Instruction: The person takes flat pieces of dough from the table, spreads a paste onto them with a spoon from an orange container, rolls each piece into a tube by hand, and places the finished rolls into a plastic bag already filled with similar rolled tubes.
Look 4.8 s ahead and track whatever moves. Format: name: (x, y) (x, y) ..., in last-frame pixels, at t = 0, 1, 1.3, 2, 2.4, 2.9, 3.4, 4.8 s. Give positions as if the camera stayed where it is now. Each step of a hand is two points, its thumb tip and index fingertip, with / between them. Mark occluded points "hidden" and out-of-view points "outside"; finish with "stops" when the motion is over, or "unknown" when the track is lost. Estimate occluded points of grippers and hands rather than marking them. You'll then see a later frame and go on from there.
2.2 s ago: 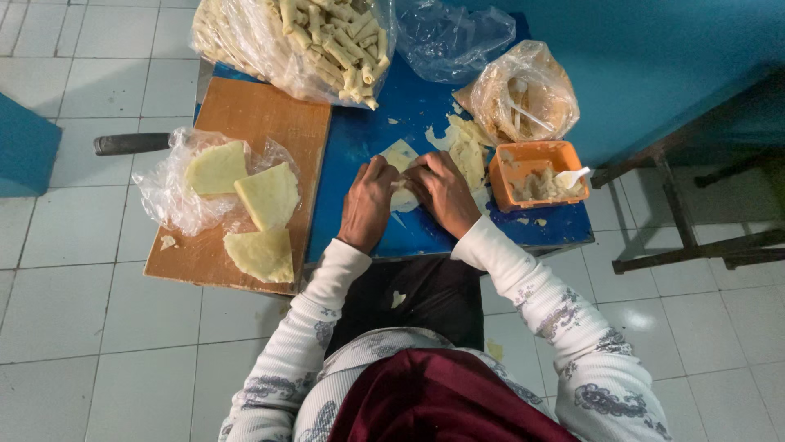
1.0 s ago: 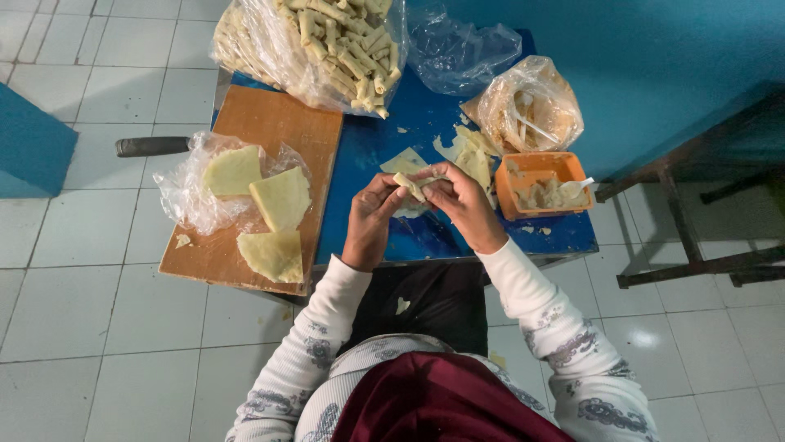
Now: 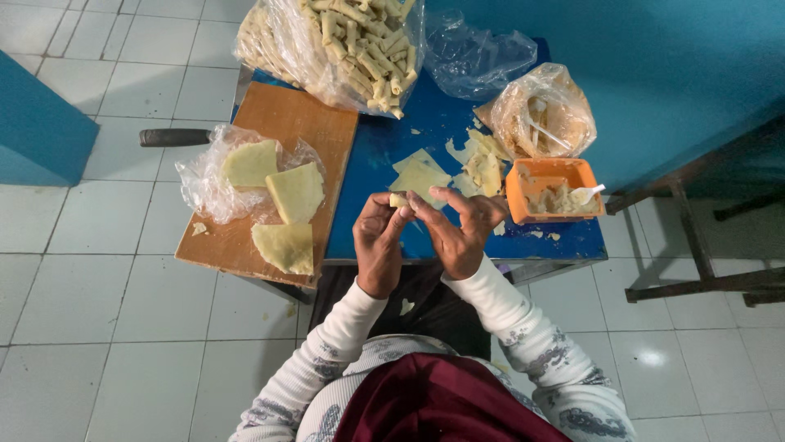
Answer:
white plastic filling spoon: (547, 133) hidden hidden (543, 123) (551, 121) (471, 172) (441, 201) (548, 138)
left hand: (406, 209)/(404, 200) (403, 213)/(381, 192) (399, 208)/(385, 198) (412, 209)/(395, 185) (404, 204)/(399, 189) (403, 198)/(403, 196) (409, 195)/(413, 195) (419, 217)/(416, 190)
right hand: (422, 208)/(414, 197) (377, 9)/(369, 9) outside (553, 128)/(550, 134) (565, 132)/(564, 126) (497, 177)/(492, 172) (471, 209)/(457, 194) (447, 208)/(438, 191)

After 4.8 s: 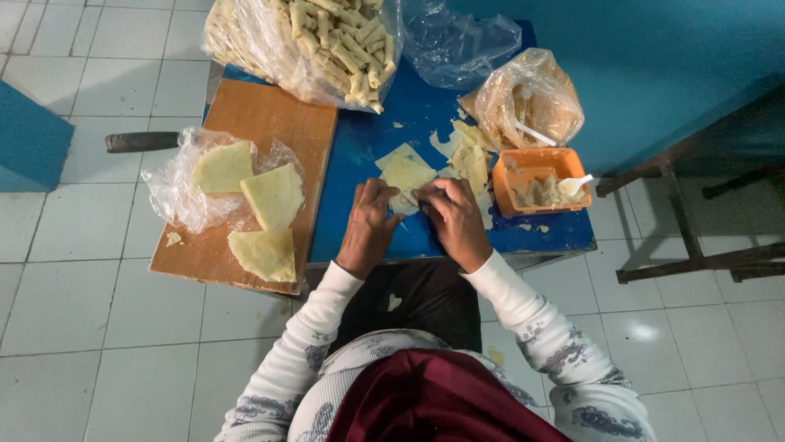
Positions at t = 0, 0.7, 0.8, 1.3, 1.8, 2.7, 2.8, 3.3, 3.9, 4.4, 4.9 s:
pale yellow dough wrapper: (406, 189) (404, 191) (403, 191) (402, 192) (407, 195) (404, 185) (405, 184) (404, 186) (404, 184) (400, 179) (403, 160)
left hand: (401, 218)/(397, 191) (399, 203)/(389, 193) (396, 203)/(388, 192) (373, 204)/(382, 186) (390, 212)/(402, 193) (396, 187)/(398, 181) (398, 185)/(401, 184) (400, 188)/(396, 187) (400, 185)/(396, 183) (392, 179)/(390, 174) (384, 194)/(370, 182)
right hand: (430, 207)/(420, 190) (412, 203)/(418, 197) (408, 198)/(416, 193) (420, 201)/(415, 191) (431, 207)/(418, 194) (417, 189)/(422, 173) (418, 190)/(414, 178) (410, 193)/(410, 181) (412, 189)/(411, 176) (423, 195)/(406, 173) (406, 170)/(393, 139)

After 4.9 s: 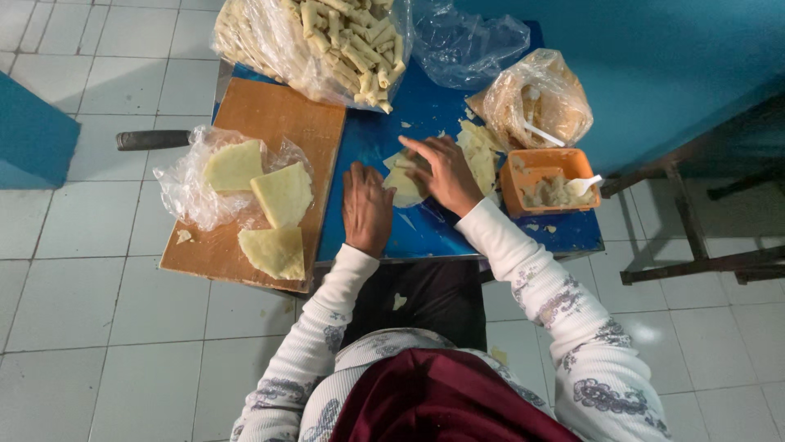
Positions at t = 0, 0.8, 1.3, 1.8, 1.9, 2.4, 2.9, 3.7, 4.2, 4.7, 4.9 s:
white plastic filling spoon: (538, 131) (538, 131) (545, 120) (544, 132) (544, 133) (549, 131) (427, 179) (451, 158) (541, 121) (544, 131) (544, 131)
pale yellow dough wrapper: (405, 187) (419, 176) (417, 178) (417, 178) (417, 178) (417, 178) (417, 178) (417, 178) (419, 176) (418, 177) (414, 185)
left hand: (393, 193)/(380, 181) (395, 179)/(392, 177) (403, 197)/(388, 171) (401, 200)/(391, 189) (401, 200)/(392, 190) (400, 193)/(398, 192) (402, 193)/(389, 177) (414, 207)/(398, 180) (404, 194)/(403, 180) stops
right hand: (415, 169)/(403, 138) (553, 108)/(549, 112) (564, 123)/(564, 126) (557, 131)/(554, 134) (562, 132)/(558, 135) (573, 140)/(566, 135) (453, 169)/(449, 168) (482, 157)/(478, 156) (551, 118)/(548, 104) (438, 201)/(443, 181) (426, 201)/(427, 181)

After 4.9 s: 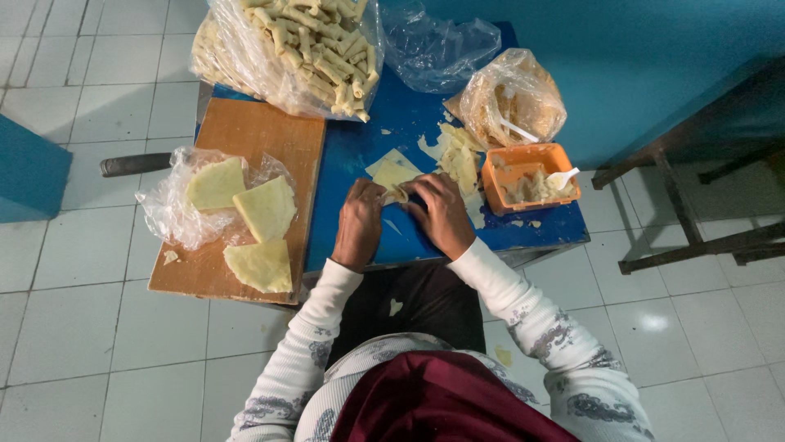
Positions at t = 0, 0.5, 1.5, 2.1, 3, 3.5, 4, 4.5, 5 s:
white plastic filling spoon: (516, 129) (516, 129) (516, 129) (516, 129) (515, 124) (515, 122) (514, 130) (525, 125) (395, 218)
pale yellow dough wrapper: (394, 190) (393, 182) (389, 180) (381, 167) hidden hidden hidden hidden hidden
pale yellow dough wrapper: hidden hidden hidden (386, 187) (399, 174) (405, 212) (385, 216) stops
left hand: (379, 197)/(383, 190) (383, 186)/(383, 184) (379, 181)/(379, 180) (373, 189)/(362, 174) (380, 175)/(376, 166) (388, 210)/(381, 188) (371, 227)/(361, 196) (366, 230)/(349, 201) (363, 230)/(348, 205)
right hand: (406, 205)/(405, 185) (400, 182)/(402, 173) (402, 185)/(393, 178) (398, 169)/(377, 148) (472, 1)/(467, 2) (523, 123)/(523, 125) (528, 126)/(525, 129) (547, 136)/(543, 132) (422, 220)/(419, 214)

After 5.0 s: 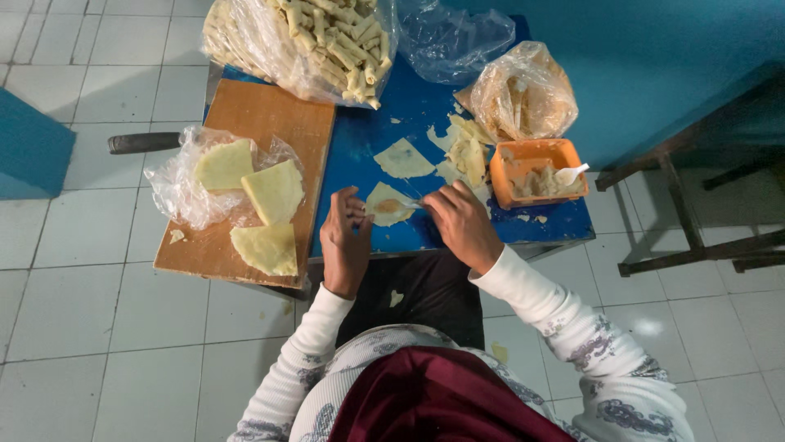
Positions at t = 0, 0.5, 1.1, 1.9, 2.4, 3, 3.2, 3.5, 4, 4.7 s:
white plastic filling spoon: (404, 205) (525, 126) (522, 120) stops
pale yellow dough wrapper: (389, 205) (389, 205) (391, 201) (388, 204) (387, 202) (383, 206) (385, 201) (386, 200) (383, 194) (375, 181)
left hand: (371, 216)/(357, 190) (388, 229)/(375, 198) (381, 218)/(379, 205) (383, 226)/(390, 209) (381, 215)/(380, 206) (386, 213)/(381, 205) (383, 201)/(379, 202) (379, 199)/(376, 195) (377, 198)/(374, 194) (348, 180)/(353, 168)
right hand: (431, 209)/(428, 202) (543, 145)/(540, 140) (413, 226)/(418, 203) (393, 229)/(394, 192) (398, 205)/(392, 198) (392, 210)/(392, 198) (391, 200)/(391, 194) (389, 205)/(392, 196) (392, 198)/(392, 186) (390, 186)/(375, 170)

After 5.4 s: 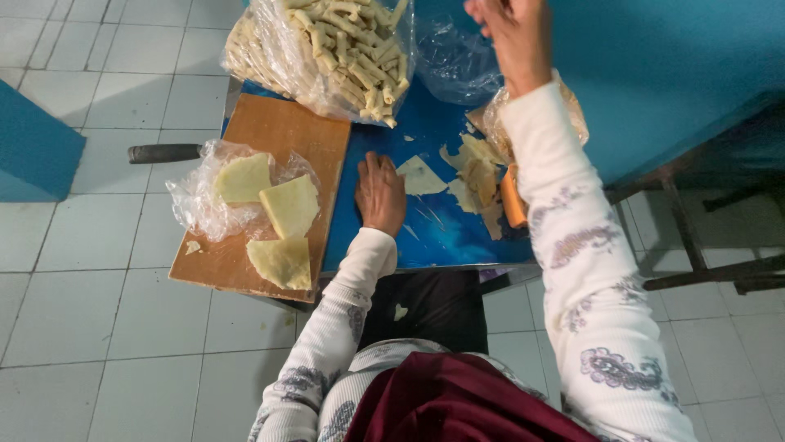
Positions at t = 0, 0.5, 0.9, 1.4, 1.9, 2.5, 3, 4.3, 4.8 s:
white plastic filling spoon: hidden hidden (542, 142) (556, 137) (516, 161) (464, 194) (413, 235) (539, 146) (539, 146)
thin translucent dough wrapper: (420, 177) (431, 182) (411, 228) (402, 231) (402, 231) (402, 231) (402, 231) (403, 227) (397, 226)
left hand: (402, 177)/(390, 168) (418, 170)/(411, 168) (391, 226)/(387, 216) (387, 239)/(377, 213) (382, 241)/(375, 218) (379, 240)/(368, 214) (383, 235)/(372, 212) (391, 244)/(386, 223) (395, 246)/(391, 235)
right hand: (492, 12)/(487, 4) (538, 137)/(537, 135) (553, 142)/(549, 145) (571, 142)/(568, 137) (534, 121)/(530, 122) (485, 202)/(479, 194) (443, 243)/(431, 233) (425, 257)/(429, 240) (412, 237)/(409, 226)

